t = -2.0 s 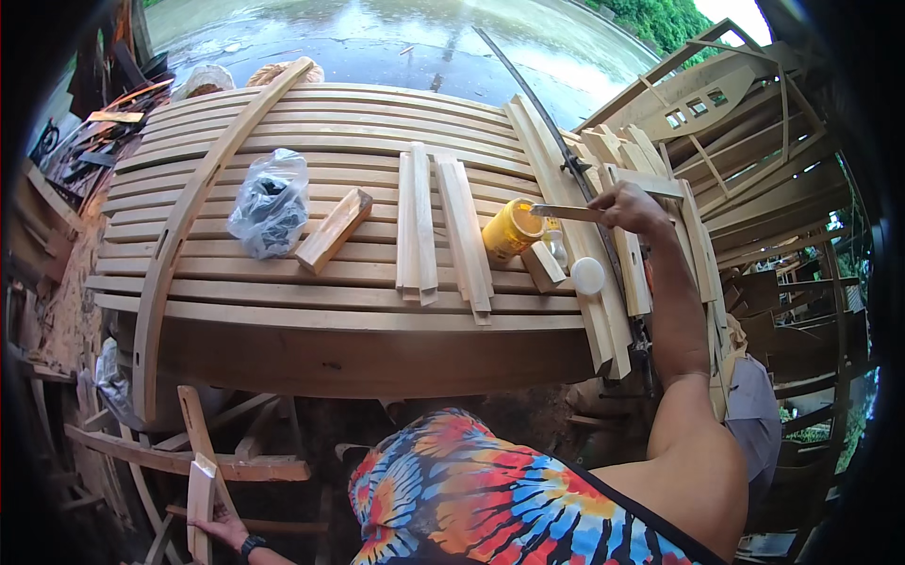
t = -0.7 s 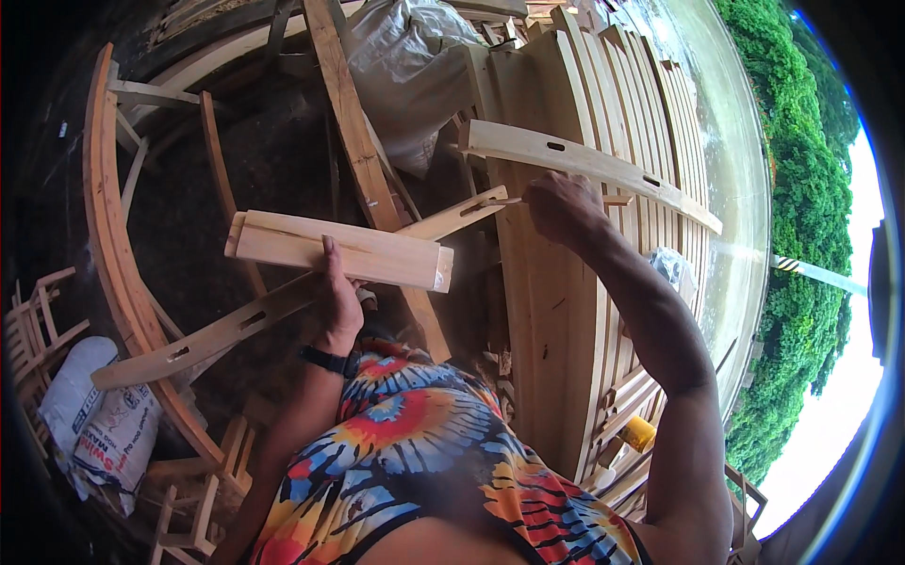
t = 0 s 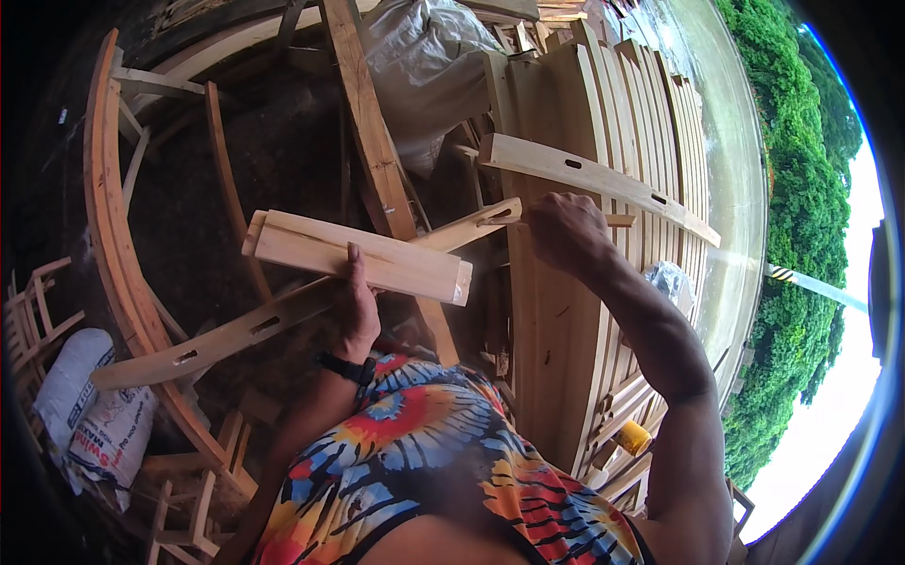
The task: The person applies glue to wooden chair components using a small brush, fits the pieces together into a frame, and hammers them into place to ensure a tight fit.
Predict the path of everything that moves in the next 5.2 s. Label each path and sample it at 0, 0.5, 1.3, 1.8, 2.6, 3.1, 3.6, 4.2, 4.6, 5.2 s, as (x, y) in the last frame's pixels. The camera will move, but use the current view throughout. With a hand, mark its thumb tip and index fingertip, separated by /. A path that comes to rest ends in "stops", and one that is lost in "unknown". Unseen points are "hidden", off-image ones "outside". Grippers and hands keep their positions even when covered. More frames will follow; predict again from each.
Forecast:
thin wooden glue stick: (563, 220) (574, 210) (562, 219) (629, 263) (646, 435) (636, 457) (647, 443) (634, 502) hidden hidden
short wooden rail with tenons: (356, 258) (358, 255) (358, 254) (349, 251) (459, 308) (401, 326) (393, 345) (213, 495) (186, 506) (148, 490)
long curved chair leg with mortises: (308, 301) (308, 301) (308, 301) (308, 301) (308, 301) (308, 301) (308, 301) (308, 301) (249, 329) (205, 367)
left hand: (350, 251)/(360, 242) (349, 249)/(365, 242) (348, 248)/(364, 239) (337, 241)/(361, 234) (426, 304)/(452, 296) (391, 338)/(393, 298) (373, 369)/(371, 315) (205, 513)/(192, 486) (180, 524)/(169, 504) (139, 506)/(131, 486)
right hand: (544, 228)/(544, 233) (570, 212)/(566, 216) (538, 232)/(542, 228) (630, 255)/(616, 239) (632, 455)/(642, 447) (632, 469)/(638, 462) (640, 441)/(643, 435) (527, 378)/(541, 353) (314, 297)/(347, 241) (272, 296)/(284, 251)

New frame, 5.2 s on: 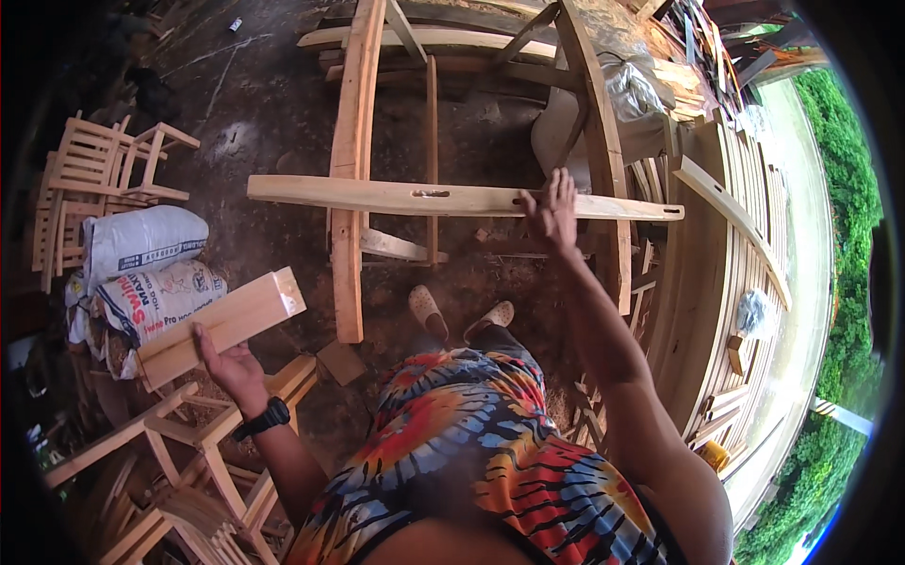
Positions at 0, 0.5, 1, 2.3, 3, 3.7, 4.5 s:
short wooden rail with tenons: (222, 328) (222, 255) (361, 119) (436, 125) (429, 135) (424, 141) (371, 134)
left hand: (195, 333)/(197, 314) (210, 253)/(212, 234) (399, 162)/(402, 138) (443, 179)/(449, 153) (442, 185)/(451, 160) (434, 186)/(443, 168) (376, 160)/(376, 136)
right hand: (517, 199)/(549, 168) (412, 296)/(403, 253) (502, 228)/(508, 201) (502, 270)/(506, 250) unknown

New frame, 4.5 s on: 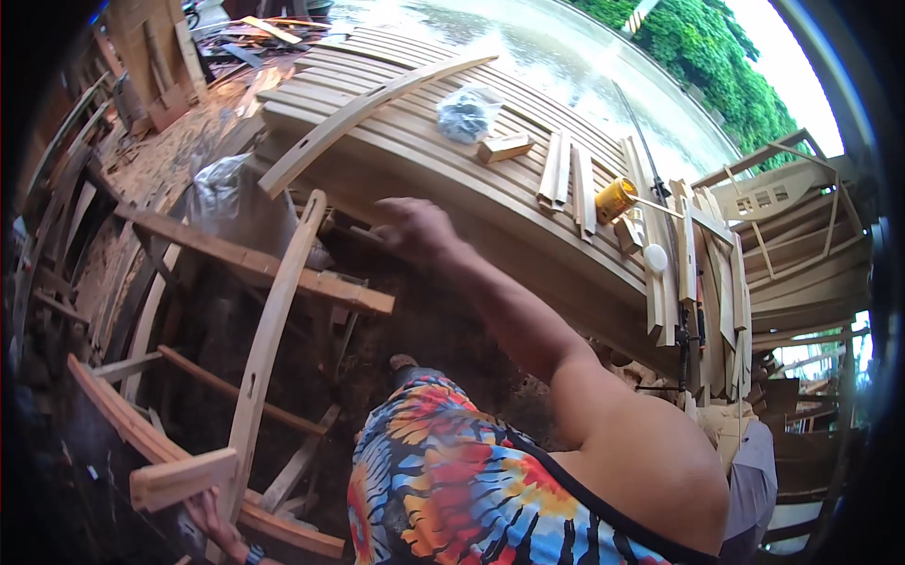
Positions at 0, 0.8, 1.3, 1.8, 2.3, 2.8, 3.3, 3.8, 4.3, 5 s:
short wooden rail with tenons: (184, 479) hidden hidden (180, 503) (179, 482) (176, 513) (169, 510) (160, 488) stops
claw hammer with orange and black handle: hidden (700, 295) (700, 316) (690, 293) (673, 255) (631, 185) (147, 310) hidden (113, 469) (123, 479)
left hand: (200, 486)/(188, 472) (275, 278)/(248, 278) (210, 373)/(189, 388) (179, 476)/(176, 497) (181, 457)/(171, 480) (175, 501)/(173, 520) (175, 499)/(172, 516) (179, 496)/(176, 520) (179, 492)/(177, 515) (183, 490)/(176, 513)
right hand: (393, 234)/(395, 208) (694, 336)/(698, 338) (697, 348)/(702, 348) (661, 318)/(667, 316) (620, 253)/(631, 248) (632, 168)/(640, 153) (187, 359)/(180, 327) unknown

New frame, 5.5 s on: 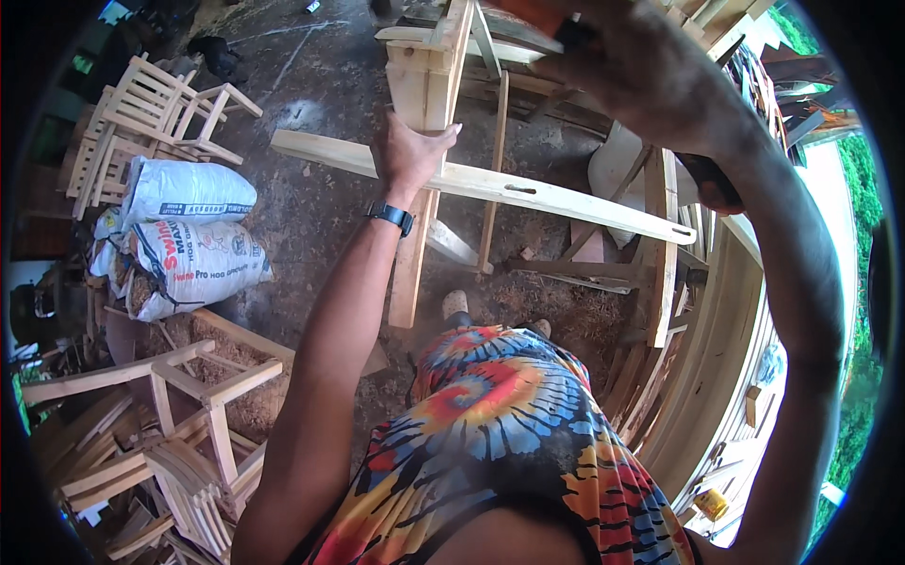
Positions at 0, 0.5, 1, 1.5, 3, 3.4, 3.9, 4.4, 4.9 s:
short wooden rail with tenons: (421, 90) (431, 111) (485, 134) (499, 138) stops
claw hammer with orange and black handle: (573, 31) (625, 206) (682, 401) (713, 442) stops
left hand: (460, 128)/(412, 113) (460, 126)/(422, 116) (481, 127)/(434, 88) (613, 115)/(526, 41) (745, 229)/(741, 220) (758, 260)/(756, 251) (736, 290)/(730, 294) (365, 411)/(316, 418) (200, 496)/(202, 492)
right hand: (555, 67)/outside (612, 252)/(619, 242) (658, 400)/(654, 405) (702, 437)/(713, 443) (696, 537)/(702, 527) (691, 543)/(696, 534) unknown

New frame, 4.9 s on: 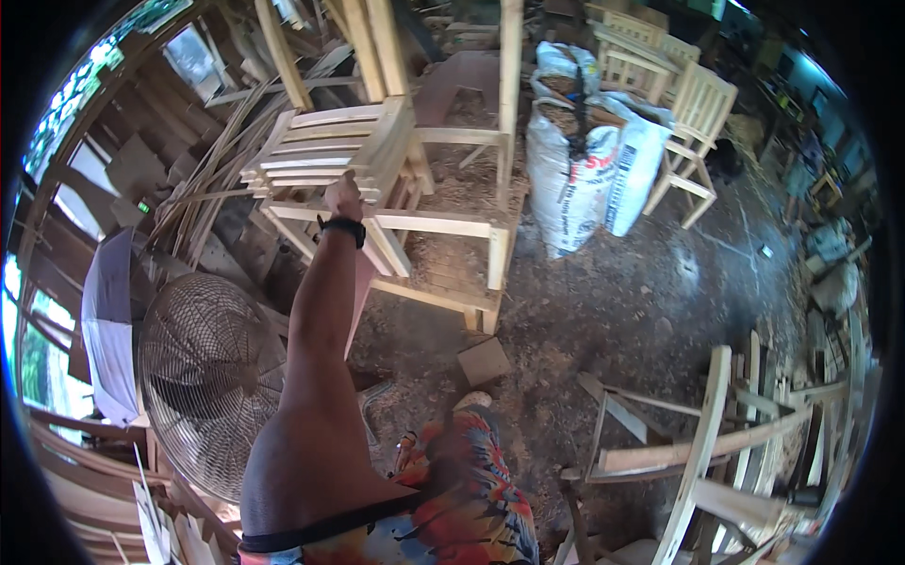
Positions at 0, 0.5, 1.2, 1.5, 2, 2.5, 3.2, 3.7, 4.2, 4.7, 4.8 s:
slatted wooden chair backrest: (332, 141) (328, 144) (331, 122) (423, 112) (660, 422) outside (667, 462) (673, 457) (675, 461) (631, 487) (626, 477)
left hand: (352, 170)/(354, 172) (314, 150)/(318, 155) (309, 120)/(309, 117) (442, 177)/(438, 161) (583, 430)/(585, 419) (627, 513)/(613, 492) (609, 364)/(612, 386) (620, 473)/(605, 472) (602, 479)/(599, 471) (596, 459)/(604, 440) (595, 450)/(608, 435)

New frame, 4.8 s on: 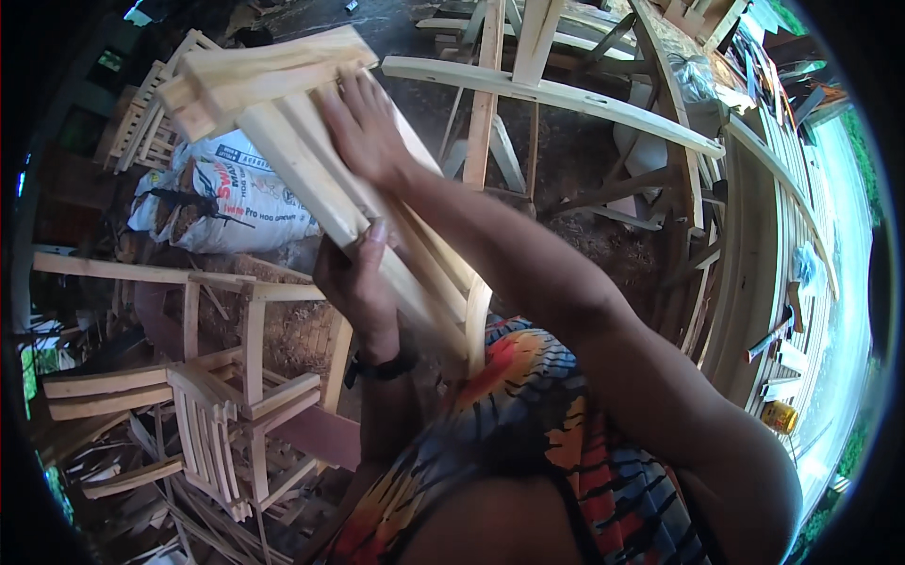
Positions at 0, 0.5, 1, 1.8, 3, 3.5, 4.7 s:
thin wooden glue stick: hidden hidden (831, 422) (783, 432) (807, 337) (805, 334) hidden
slatted wooden chair backrest: (361, 198) (317, 149) (400, 78) (711, 105) (755, 154) (749, 149) (757, 153)
left hand: (367, 226)/(366, 210) (318, 184)/(304, 163) (199, 149)/(224, 106) (687, 39)/(694, 41) (729, 108)/(739, 128) (723, 106)/(732, 128) (735, 145)/(730, 159)
right hand: (327, 100)/(352, 73) (451, 196)/(468, 183) (734, 218)/(742, 203) (790, 443)/(786, 444) (807, 374)/(816, 363) (802, 366)/(816, 349) (811, 195)/(811, 199)

